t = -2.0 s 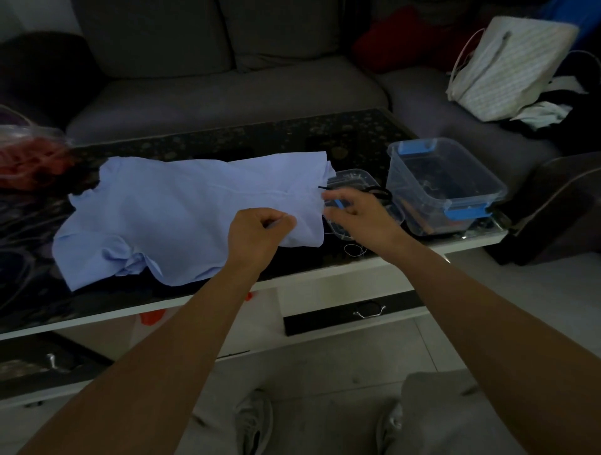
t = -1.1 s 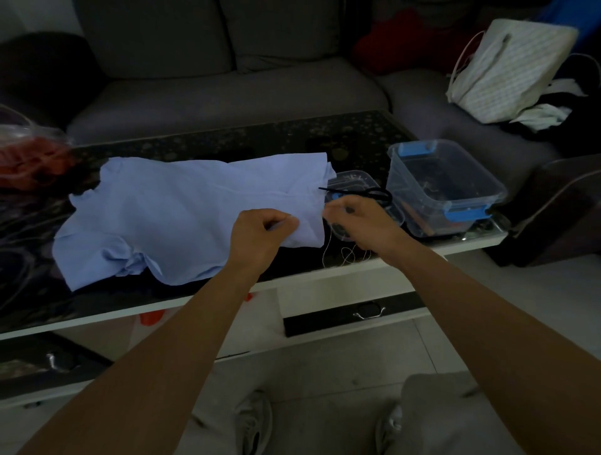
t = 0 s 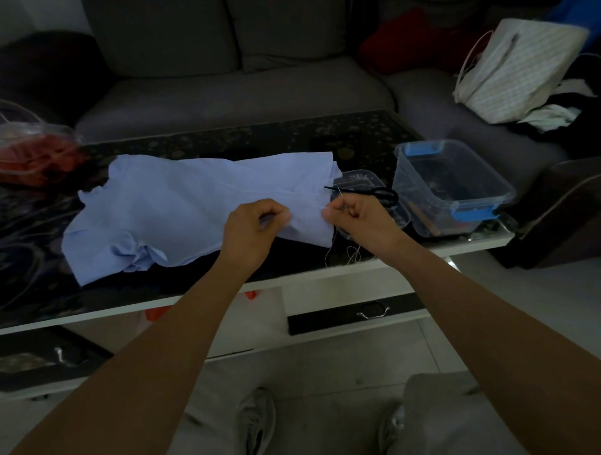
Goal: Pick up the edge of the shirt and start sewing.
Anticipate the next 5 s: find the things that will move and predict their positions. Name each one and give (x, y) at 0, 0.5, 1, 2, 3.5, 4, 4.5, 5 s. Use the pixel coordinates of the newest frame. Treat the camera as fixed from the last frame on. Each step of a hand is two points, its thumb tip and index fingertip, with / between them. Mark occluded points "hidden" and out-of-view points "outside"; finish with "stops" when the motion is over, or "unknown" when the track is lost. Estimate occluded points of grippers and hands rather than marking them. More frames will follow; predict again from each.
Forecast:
sewing needle with white thread: (340, 193) (338, 195) (339, 195) (328, 218) (329, 223) (327, 222) stops
left hand: (285, 214)/(289, 219) (306, 212)/(309, 210) (306, 212)/(309, 210) (302, 207)/(308, 205) (307, 217)/(311, 221) (305, 217)/(310, 219) (308, 218)/(314, 219) (309, 219)/(317, 215)
right hand: (323, 210)/(326, 218) (322, 212)/(324, 219) (325, 213)/(325, 220) (339, 215)/(324, 216) (335, 223)/(327, 226) (335, 221)/(325, 227) (338, 221)/(328, 227) (332, 222)/(327, 228)

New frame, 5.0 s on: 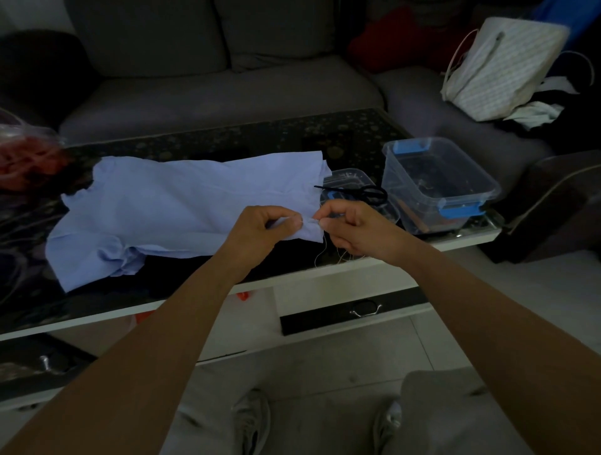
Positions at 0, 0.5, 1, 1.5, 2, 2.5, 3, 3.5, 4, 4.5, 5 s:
sewing needle with white thread: (313, 220) (309, 218) (308, 217) (313, 219) (348, 159) (327, 204) (341, 197) (324, 208) (372, 186) (321, 212) (346, 196)
left hand: (297, 218)/(305, 214) (296, 216)/(302, 214) (299, 217)/(306, 218) (301, 215)/(302, 219) (287, 216)/(288, 220) (289, 213)/(290, 216) (289, 213)/(291, 215) (292, 215)/(294, 218) (288, 213)/(290, 217) (294, 217)/(296, 219) (289, 213)/(291, 216)
right hand: (321, 221)/(316, 227) (320, 215)/(319, 225) (314, 214)/(311, 221) (305, 221)/(304, 214) (339, 169)/(334, 174) (314, 212)/(314, 212) (328, 198)/(331, 204) (307, 218)/(309, 213) (370, 202)/(371, 206) (303, 221)/(306, 222) (339, 209)/(337, 196)

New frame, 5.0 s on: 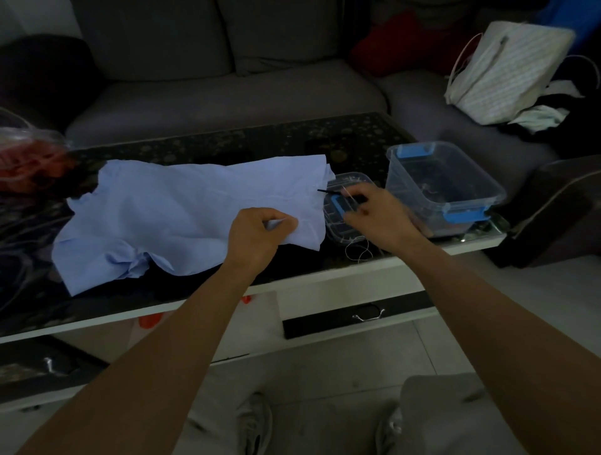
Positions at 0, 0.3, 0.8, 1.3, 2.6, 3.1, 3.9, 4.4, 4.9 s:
sewing needle with white thread: (350, 201) (326, 219) (346, 198) (337, 205) (316, 223) stops
right hand: (343, 214)/(340, 201) (318, 224)/(310, 225) (329, 233)/(348, 229) (309, 219)/(312, 230) (321, 221)/(311, 217) (321, 220)/(305, 215) (323, 228)/(307, 207) (322, 229)/(313, 231) (320, 222)/(311, 224)

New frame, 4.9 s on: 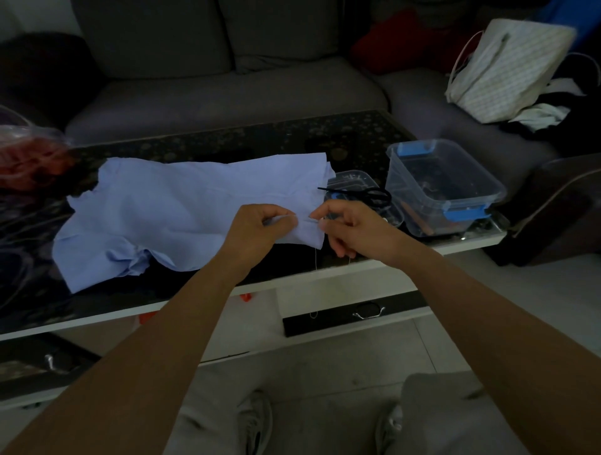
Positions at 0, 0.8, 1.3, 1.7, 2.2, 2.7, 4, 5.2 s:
sewing needle with white thread: (313, 220) (310, 221) (310, 215) (306, 220) (312, 218) (306, 202) (303, 223) (317, 264)
left hand: (292, 216)/(297, 217) (294, 222)/(303, 221) (292, 214)/(299, 213) (298, 222)/(305, 221) (302, 216)/(304, 220) (290, 215)/(289, 230) (285, 203)/(286, 206) (282, 200)/(283, 203)
right hand: (320, 220)/(311, 222) (317, 223)/(312, 228) (313, 215)/(310, 220) (310, 217)/(302, 211) (304, 221)/(304, 217) (306, 200)/(308, 205) (294, 255)/(295, 256) (318, 295)/(315, 291)

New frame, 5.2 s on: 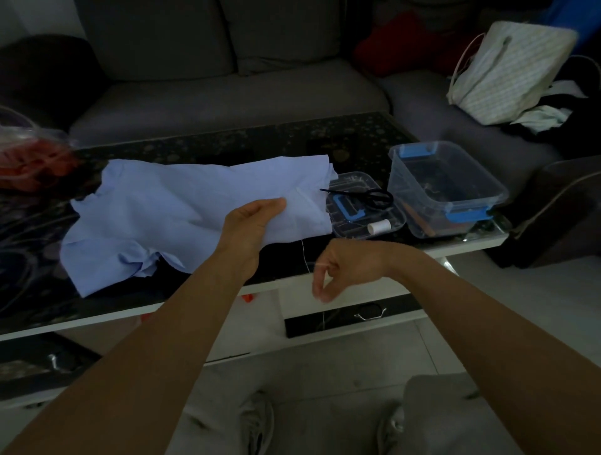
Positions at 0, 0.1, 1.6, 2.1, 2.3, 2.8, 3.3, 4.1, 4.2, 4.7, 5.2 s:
sewing needle with white thread: (320, 265) (323, 240) (331, 201) (339, 194) (337, 196) (335, 200) (334, 202) (316, 224) stops
left hand: (285, 201)/(286, 205) (285, 202)/(288, 206) (301, 215)/(303, 214) (279, 216)/(280, 219) (277, 212)/(276, 218) (297, 210)/(297, 205) (300, 220)/(301, 215) (293, 215)/(295, 208) (292, 215)/(296, 209) (292, 217)/(296, 211) (295, 220)/(299, 217)
right hand: (321, 296)/(318, 291) (316, 255)/(313, 254) (314, 214)/(317, 218) (321, 210)/(326, 218) (318, 212)/(324, 218) (315, 216)/(319, 221) (317, 211)/(317, 214) (322, 221)/(310, 221) stops

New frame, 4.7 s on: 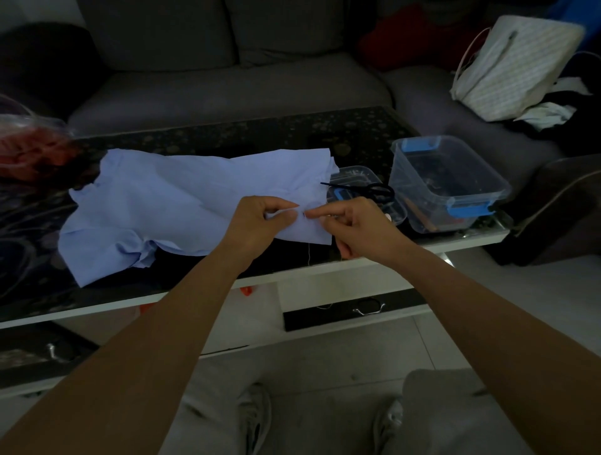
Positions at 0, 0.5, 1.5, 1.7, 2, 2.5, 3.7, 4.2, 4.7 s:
left hand: (292, 208)/(297, 203) (296, 212)/(299, 209) (301, 217)/(301, 219) (297, 214)/(297, 217) (297, 214)/(300, 214) (299, 217)/(305, 217) (298, 208)/(305, 210) (299, 206)/(304, 210) (304, 210)/(307, 220)
right hand: (325, 215)/(307, 212) (325, 217)/(308, 215) (323, 222)/(316, 223) (324, 218)/(312, 218) (326, 216)/(313, 219) (326, 216)/(314, 222) (321, 207)/(313, 211) (317, 210)/(310, 196) (300, 213)/(306, 211)

